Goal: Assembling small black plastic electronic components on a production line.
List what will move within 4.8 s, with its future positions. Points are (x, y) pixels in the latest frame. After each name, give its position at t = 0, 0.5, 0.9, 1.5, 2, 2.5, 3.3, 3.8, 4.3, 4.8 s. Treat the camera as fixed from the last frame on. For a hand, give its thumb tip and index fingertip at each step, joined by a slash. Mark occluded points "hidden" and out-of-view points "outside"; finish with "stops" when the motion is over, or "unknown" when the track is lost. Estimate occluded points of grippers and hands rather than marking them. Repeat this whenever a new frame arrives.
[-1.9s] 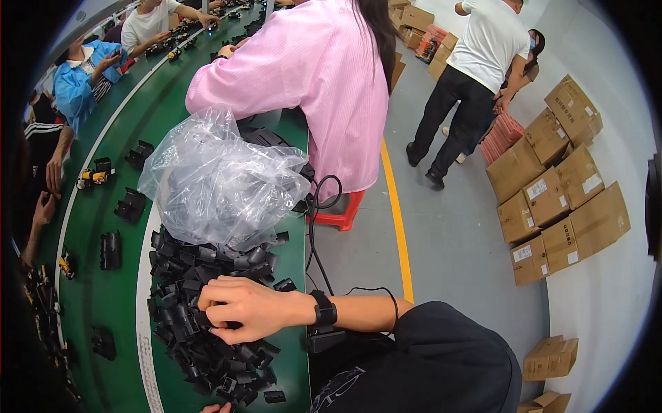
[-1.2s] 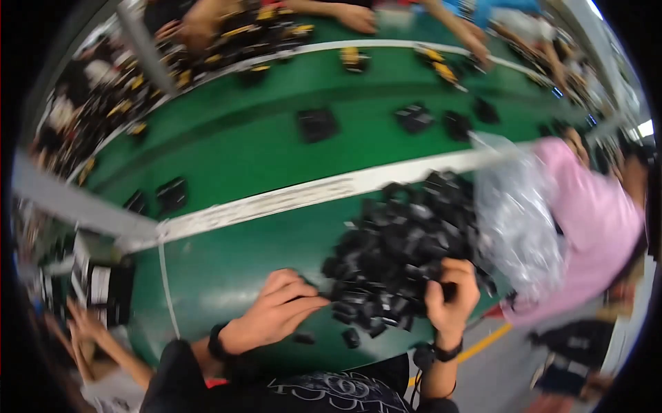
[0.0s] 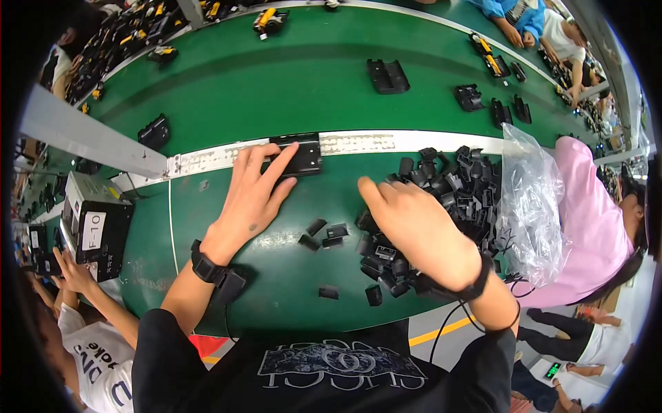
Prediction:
black plastic housing: (297, 155) (297, 169) (296, 175) (282, 187) (328, 98) (442, 112) stops
black plastic housing: (154, 132) (154, 132) (154, 132) (154, 132) (181, 128) (211, 125) (279, 189) (275, 178) (255, 183) (252, 183)
small curved black plastic cover: (403, 213) (329, 170) (312, 172) hidden hidden hidden hidden hidden hidden hidden
left hand: (286, 183)/(294, 147) (302, 198)/(303, 164) (303, 202)/(301, 167) (268, 181)/(264, 157) (197, 130)/(191, 104) (215, 133)/(209, 119) (268, 178)/(268, 161) (273, 183)/(270, 163) (268, 184)/(258, 149) (266, 185)/(254, 149)
right hand: (389, 213)/(371, 191) (339, 173)/(338, 163) (321, 176)/(324, 168) (277, 167)/(283, 163) (313, 117)/(317, 110) (287, 252)/(290, 222) (295, 195)/(301, 191) (291, 168)/(295, 166) (258, 173)/(262, 165) (254, 174)/(258, 164)

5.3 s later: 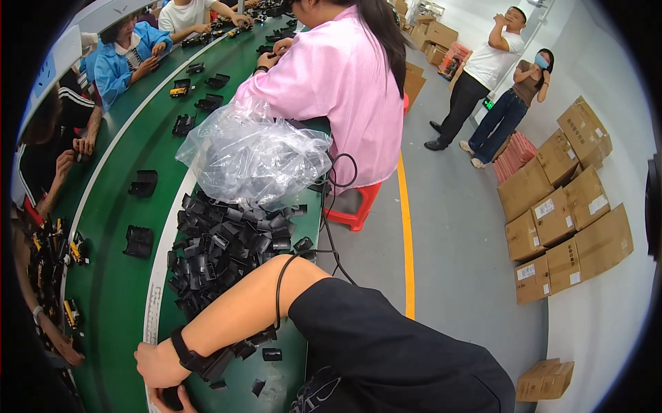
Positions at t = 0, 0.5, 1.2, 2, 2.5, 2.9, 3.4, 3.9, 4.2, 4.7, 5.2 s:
black plastic housing: (170, 394) (169, 397) (175, 392) (158, 392) (154, 400) (155, 400) (177, 391) (171, 397) (152, 394) (111, 369) (111, 369)
black plastic housing: hidden hidden hidden outside outside outside outside outside outside (122, 405) (131, 393)
left hand: (178, 384)/(149, 380) (175, 384)/(150, 381) (185, 384)/(161, 380) (203, 374)/(176, 364) (191, 372)/(175, 365) (192, 369)/(177, 364) (201, 348)/(183, 347) (206, 350)/(185, 351) (170, 369)/(145, 362) (139, 398)/(126, 398) (145, 388)/(128, 387)
right hand: (164, 380)/(162, 373) (166, 384)/(159, 373) (177, 379)/(176, 373) (181, 351)/(173, 350) (179, 346)/(165, 346) (179, 353)/(170, 351) (180, 344)/(175, 339) (177, 352)/(174, 343) (176, 325)/(168, 321) (192, 330)/(172, 329) (217, 356)/(205, 361)

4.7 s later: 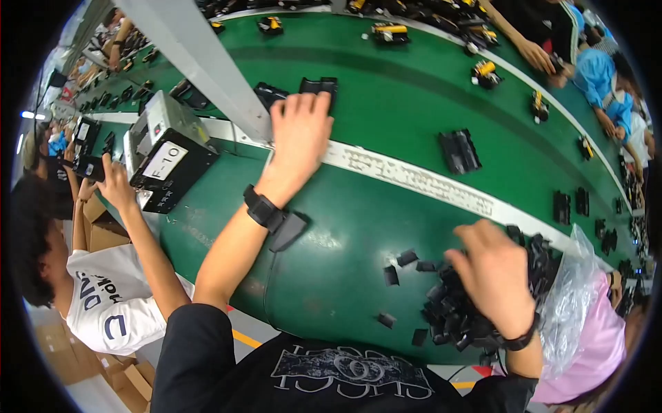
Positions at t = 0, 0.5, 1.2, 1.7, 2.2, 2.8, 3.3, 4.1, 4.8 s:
black plastic housing: (319, 93) (358, 131) (354, 144) (375, 199) (367, 184) (336, 139) (407, 138) stops
black plastic housing: (269, 96) (269, 96) (269, 96) (269, 96) (269, 96) (269, 96) (316, 115) (357, 123) (379, 186)
small curved black plastic cover: (408, 258) (407, 264) (418, 224) (407, 199) hidden hidden hidden hidden hidden
small curved black plastic cover: (391, 276) (391, 276) (391, 276) (391, 276) (391, 276) (391, 276) (397, 267) (422, 246) (395, 195)
left hand: (324, 118)/(323, 99) (354, 143)/(351, 115) (350, 156)/(357, 125) (372, 214)/(385, 184) (376, 213)/(395, 189) (376, 153)/(378, 121) (317, 143)/(323, 129) (355, 150)/(368, 118) (380, 221)/(393, 185)
right hand: (455, 254)/(460, 231) (413, 266)/(414, 258) (442, 244)/(428, 228) (416, 206)/(421, 202) (408, 193)/(409, 186) (411, 221)/(422, 201) (410, 265)/(411, 259) (421, 248)/(429, 236) (403, 195)/(409, 190)

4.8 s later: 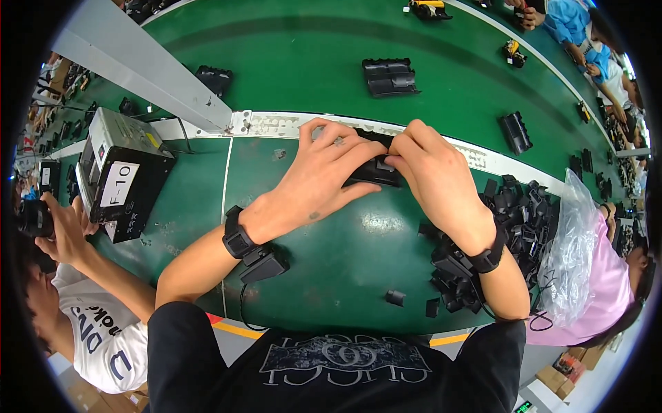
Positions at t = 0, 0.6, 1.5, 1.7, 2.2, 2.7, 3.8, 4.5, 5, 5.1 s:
black plastic housing: (374, 160) (372, 157) (470, 123) (522, 154) stops
black plastic housing: (212, 81) (212, 81) (268, 75) (266, 73) (351, 109) (347, 96) (381, 173) (384, 169) (458, 129) (458, 129)
yellow and black toy body: hidden hidden (229, 68) (229, 68) (229, 68) (229, 68) (229, 68) (229, 68) (301, 60) (307, 57)
small curved black plastic cover: hidden hidden hidden hidden (452, 226) (429, 217) (416, 172) hidden hidden hidden
left hand: (370, 193)/(380, 152) (373, 187)/(380, 159) (286, 87)/(285, 64) (276, 90)/(283, 63) (335, 130)/(349, 90) (321, 130)/(327, 113) (364, 203)/(383, 163) (370, 197)/(387, 171) (270, 96)/(275, 67) (275, 95)/(279, 70)
right hand: (392, 161)/(399, 154) (391, 163)/(397, 156) (490, 135)/(495, 129) (478, 200)/(482, 174) (453, 237)/(459, 221) (433, 225)/(433, 212) (429, 178)/(430, 169) (401, 176)/(406, 167) (462, 170)/(469, 146) (444, 213)/(453, 181)

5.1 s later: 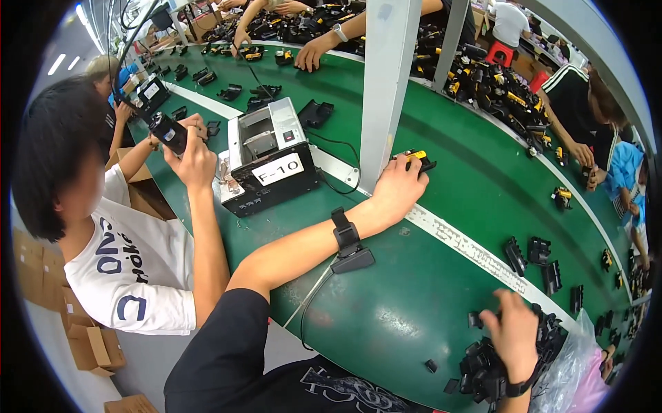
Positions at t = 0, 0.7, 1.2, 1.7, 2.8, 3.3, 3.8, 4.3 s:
yellow and black toy body: (416, 161) (436, 221) (442, 210) (438, 126) (483, 155) stops
black plastic housing: (316, 114) (316, 114) (316, 114) (316, 114) (316, 114) (384, 122) (495, 241) (502, 284)
left hand: (405, 186)/(416, 170) (432, 244)/(445, 234) (438, 229)/(441, 225) (437, 142)/(438, 136) (360, 149)/(368, 126) (374, 142)/(380, 122) (462, 223)/(476, 210) (474, 282)/(483, 259)
right hand: (485, 318)/(500, 296) (473, 329)/(476, 318) (479, 324)/(477, 311) (479, 328)/(476, 317) (480, 336)/(476, 327) (482, 338)/(481, 327) (487, 336)/(483, 323) (485, 334)/(487, 328)

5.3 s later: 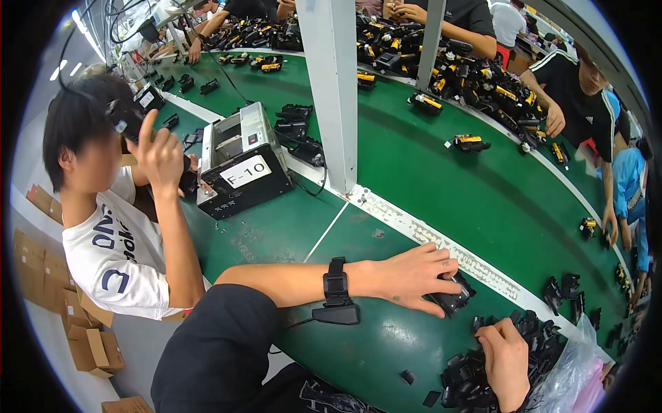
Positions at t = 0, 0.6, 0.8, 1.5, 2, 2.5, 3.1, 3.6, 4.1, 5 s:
black plastic housing: (452, 292) (449, 292) (453, 294) (448, 294) (452, 293) (450, 290) (490, 252) (518, 243) stops
black plastic housing: hidden hidden hidden hidden hidden hidden hidden hidden (375, 159) (439, 252)
small curved black plastic cover: (480, 326) (468, 303) (459, 297) hidden hidden hidden hidden hidden hidden hidden
left hand: (439, 316)/(456, 289) (428, 314)/(442, 287) (433, 316)/(444, 289) (438, 317)/(456, 288) (439, 316)/(451, 294) (439, 316)/(454, 293) (439, 231)/(449, 209) (368, 172)/(373, 160) (400, 180)/(407, 168) (414, 257)/(441, 241)
right hand: (484, 342)/(482, 336) (475, 309)/(481, 307) (466, 301)/(473, 298) (466, 302)/(471, 299) (465, 306)/(468, 302) (465, 305)/(469, 303) (495, 267)/(504, 267) (482, 325)/(497, 302) (479, 328)/(484, 322) (462, 325)/(472, 319)

